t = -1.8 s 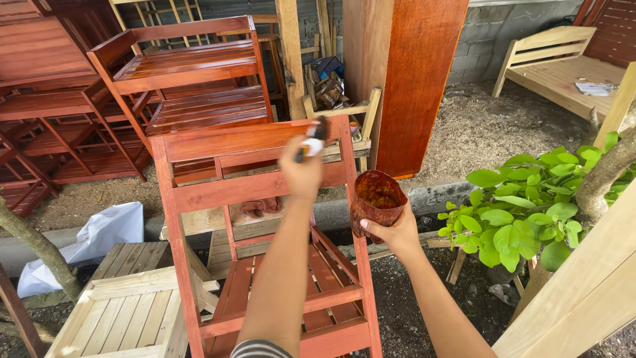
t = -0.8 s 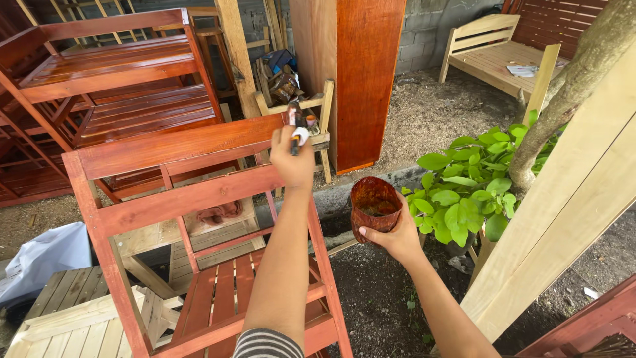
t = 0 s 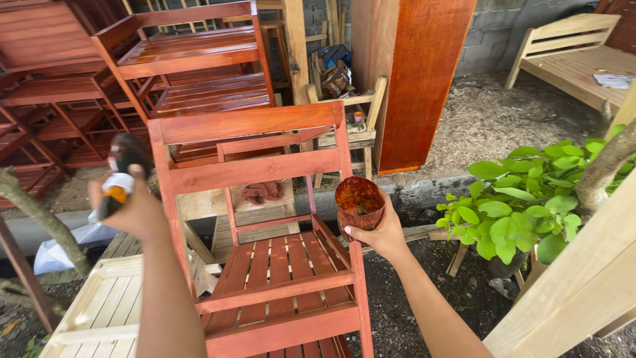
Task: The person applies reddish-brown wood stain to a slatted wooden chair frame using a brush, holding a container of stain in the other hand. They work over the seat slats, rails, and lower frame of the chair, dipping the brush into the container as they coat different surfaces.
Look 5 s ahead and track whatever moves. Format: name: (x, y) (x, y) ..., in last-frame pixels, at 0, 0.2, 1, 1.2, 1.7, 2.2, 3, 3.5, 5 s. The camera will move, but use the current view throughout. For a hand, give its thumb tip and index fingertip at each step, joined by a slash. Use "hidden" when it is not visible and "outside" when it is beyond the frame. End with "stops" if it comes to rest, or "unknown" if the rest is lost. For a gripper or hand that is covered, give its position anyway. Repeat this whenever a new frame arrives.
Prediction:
paintbrush with black and orange handle: (123, 177) (187, 187) (301, 146) (307, 145) (298, 126) (304, 141) (261, 123) (170, 129) (216, 131)
reddish-brown stain container: (359, 208) (357, 209) (392, 207) (394, 206) (396, 209) (382, 207) (354, 202) (326, 203) (315, 198)
left hand: (137, 166)/(125, 183) (198, 180)/(182, 185) (299, 139)/(299, 142) (302, 136)/(303, 138) (304, 117)/(301, 122) (304, 131)/(303, 130) (261, 117)/(256, 117) (173, 130)/(166, 117) (217, 136)/(210, 139)
right hand: (346, 230)/(371, 188) (345, 233)/(368, 191) (378, 227)/(408, 189) (379, 228)/(408, 189) (381, 230)/(411, 190) (367, 229)/(395, 188) (340, 226)/(366, 184) (315, 227)/(336, 183) (304, 221)/(324, 178)

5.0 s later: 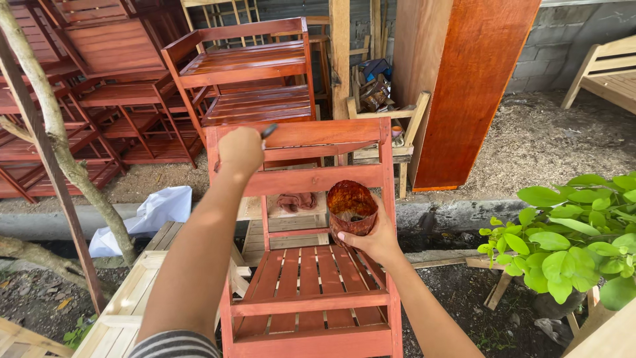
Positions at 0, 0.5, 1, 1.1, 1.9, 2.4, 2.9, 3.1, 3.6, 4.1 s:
paintbrush with black and orange handle: (260, 139) (237, 134) (255, 139) (275, 136) (358, 130) (231, 145) (204, 199) (247, 200) (383, 188) (286, 198)
reddish-brown stain container: (352, 212) (350, 215) (352, 218) (355, 219) (379, 222) (343, 224) (348, 233) (365, 235) (433, 238) (430, 237)
left hand: (261, 144)/(254, 147) (240, 135)/(233, 134) (259, 148)/(248, 136) (278, 148)/(268, 137) (360, 139)/(351, 129) (237, 151)/(227, 136) (218, 198)/(203, 195) (261, 215)/(249, 200) (394, 204)/(393, 193) (291, 195)/(283, 197)
right hand: (339, 235)/(362, 193) (341, 240)/(358, 197) (341, 242)/(360, 200) (344, 243)/(366, 199) (367, 243)/(390, 203) (333, 250)/(349, 205) (339, 257)/(355, 214) (354, 258)/(376, 215) (415, 257)/(446, 225) (411, 255)/(442, 223)

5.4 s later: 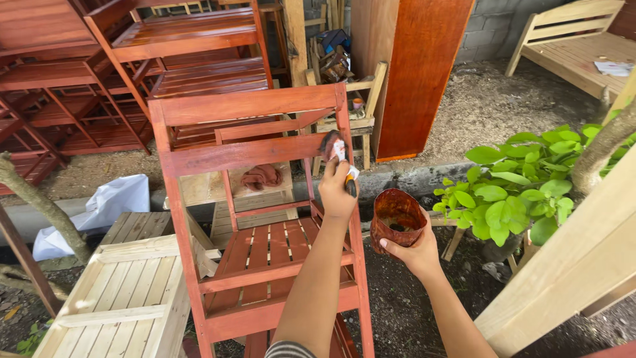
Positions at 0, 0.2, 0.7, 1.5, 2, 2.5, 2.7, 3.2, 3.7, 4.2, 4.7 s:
paintbrush with black and orange handle: (341, 161) (345, 157) (177, 187) (329, 164) (342, 153) (207, 171) (156, 177) (254, 234) (316, 182) (309, 173) (316, 180)
reddish-brown stain container: (397, 221) (404, 227) (380, 227) (385, 243) (394, 239) (365, 230) (369, 232) (394, 242) (401, 256) (411, 257) (408, 249)
left hand: (354, 176)/(350, 165) (356, 172)/(350, 161) (182, 184)/(172, 185) (336, 167)/(328, 161) (346, 160)/(340, 153) (215, 166)/(207, 172) (162, 175)/(154, 179) (261, 224)/(246, 228) (308, 177)/(312, 177) (304, 163)/(305, 166) (305, 175)/(312, 173)
right hand: (383, 242)/(408, 205) (389, 248)/(413, 213) (367, 248)/(389, 209) (371, 266)/(393, 225) (379, 260)/(404, 222) (351, 251)/(375, 211) (355, 253)/(378, 213) (379, 261)/(405, 227) (387, 277)/(412, 239) (395, 280)/(421, 241) (393, 271)/(419, 232)

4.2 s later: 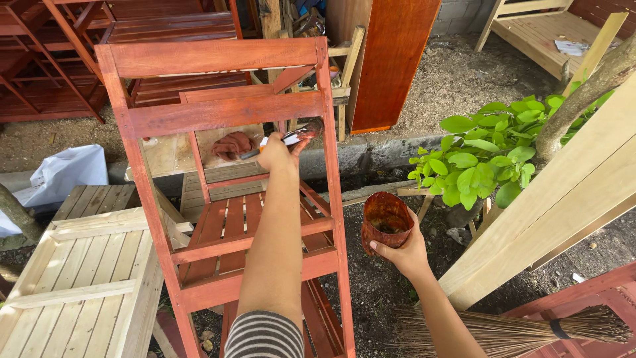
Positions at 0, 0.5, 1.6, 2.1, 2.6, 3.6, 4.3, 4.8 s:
paintbrush with black and orange handle: (286, 140) (293, 148) (301, 202) (300, 177) (307, 199) (296, 199) (262, 202) (199, 194)
reddish-brown stain container: (388, 222) (385, 214) (367, 217) (377, 224) (379, 224) (378, 224) (346, 215) (336, 217)
left hand: (280, 130)/(282, 133) (282, 143)/(289, 141) (306, 197)/(304, 199) (306, 168)/(304, 172) (311, 191)/(307, 193) (300, 191)/(298, 193) (265, 195)/(261, 197) (197, 197)/(193, 197)
right hand: (372, 244)/(397, 207) (370, 236)/(396, 198) (353, 237)/(380, 201) (363, 242)/(390, 207) (364, 243)/(392, 207) (363, 243)/(390, 208) (332, 237)/(353, 200) (325, 239)/(343, 201)

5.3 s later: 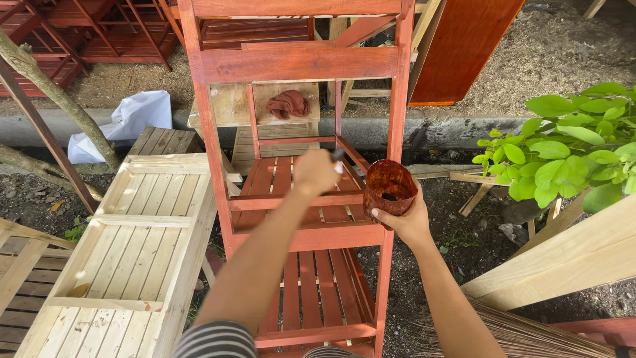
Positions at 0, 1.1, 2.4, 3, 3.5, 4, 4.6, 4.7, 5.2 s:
paintbrush with black and orange handle: (336, 164) (383, 162) (234, 107) (235, 144) (231, 131) (235, 124) (238, 135) (244, 157) (240, 136)
reddish-brown stain container: (390, 190) (432, 169) (347, 171) (343, 166) (338, 158) (332, 162) (331, 163) (331, 166) (339, 167)
left hand: (337, 168)/(328, 168) (385, 160)/(383, 158) (253, 126)/(253, 114) (256, 162)/(255, 144) (251, 157)/(250, 141) (252, 147)/(254, 130) (256, 150)/(254, 140) (263, 171)/(259, 162) (256, 148)/(251, 140)
right hand: (374, 210)/(400, 175) (411, 187)/(442, 157) (335, 195)/(354, 153) (332, 189)/(348, 150) (327, 181)/(343, 140) (322, 185)/(337, 143) (322, 189)/(336, 144) (323, 193)/(338, 146) (329, 193)/(344, 148)

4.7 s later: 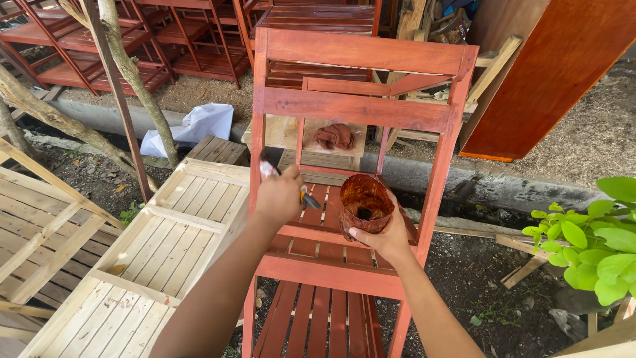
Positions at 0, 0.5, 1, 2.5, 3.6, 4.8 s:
paintbrush with black and orange handle: (283, 181) (283, 161) (284, 176) (279, 201) (400, 89) (353, 62)
reddish-brown stain container: (365, 206) (373, 209) (373, 211) (381, 217) (441, 223) (422, 217)
left hand: (298, 197)/(296, 188) (296, 174)/(293, 167) (287, 183)/(285, 182) (283, 210)/(280, 197) (408, 69)/(406, 75) (357, 49)/(348, 52)
right hand: (351, 231)/(375, 188) (357, 233)/(381, 191) (358, 238)/(381, 195) (365, 241)/(391, 199) (417, 242)/(453, 210) (401, 233)/(436, 201)

